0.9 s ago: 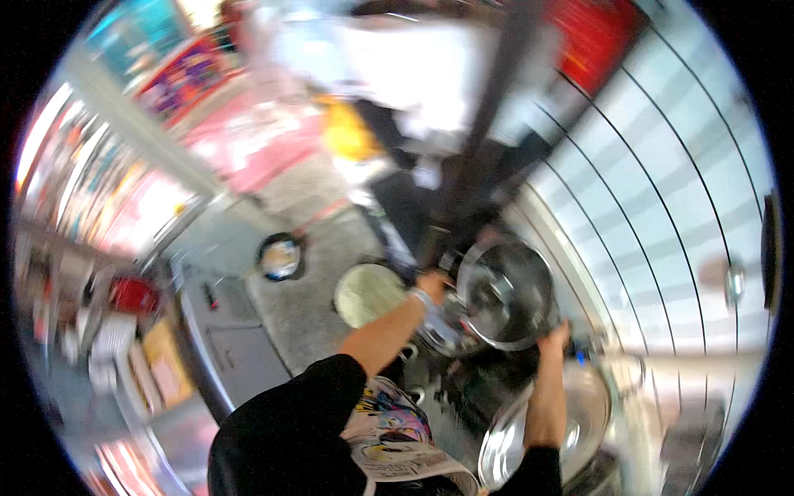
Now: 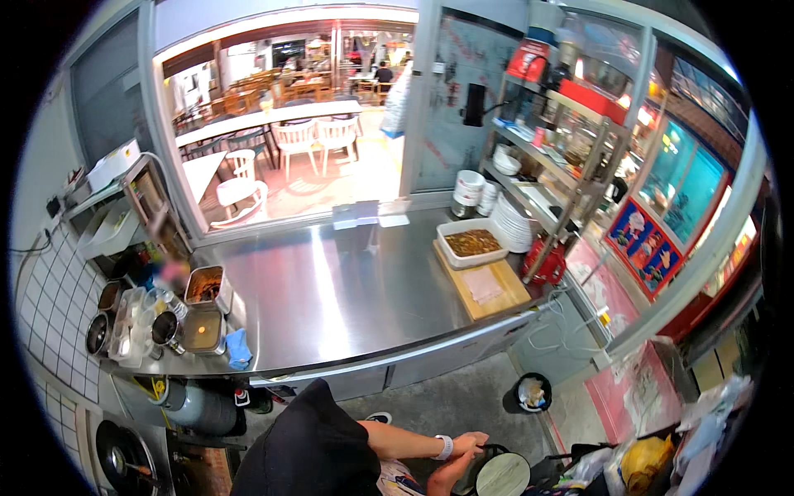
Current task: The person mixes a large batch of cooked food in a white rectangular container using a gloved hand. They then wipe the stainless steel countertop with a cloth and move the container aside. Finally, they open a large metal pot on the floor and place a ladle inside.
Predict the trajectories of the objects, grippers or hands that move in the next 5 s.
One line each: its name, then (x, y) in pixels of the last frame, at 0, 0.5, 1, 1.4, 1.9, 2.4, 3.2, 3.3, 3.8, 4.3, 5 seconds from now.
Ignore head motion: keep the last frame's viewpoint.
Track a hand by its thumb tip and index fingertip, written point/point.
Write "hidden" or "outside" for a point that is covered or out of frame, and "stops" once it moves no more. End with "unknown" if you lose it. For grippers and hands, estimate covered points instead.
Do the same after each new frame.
white rectangular container of cooked food: (471, 243) (471, 243) (471, 243) (471, 243) (471, 243) (471, 243) (471, 243) (471, 243) (478, 249) (462, 258) (447, 277)
left hand: (477, 438)/(475, 443) (459, 396)/(470, 382) (473, 312)/(480, 327) (515, 339)/(516, 339) (512, 322)/(521, 330) (482, 334)/(483, 333) (440, 284)/(435, 291) (443, 268)/(440, 275) (448, 242)/(447, 249) (439, 266)/(436, 272) (422, 296)/(419, 299)
right hand: (458, 430)/(457, 425) (493, 384)/(467, 362) (490, 330)/(487, 319) (493, 352)/(497, 347) (504, 330)/(501, 326) (459, 336)/(467, 323) (534, 331)/(516, 332) (538, 297)/(527, 302) (506, 238)/(509, 253) (484, 237)/(482, 235) (467, 245)/(472, 258)

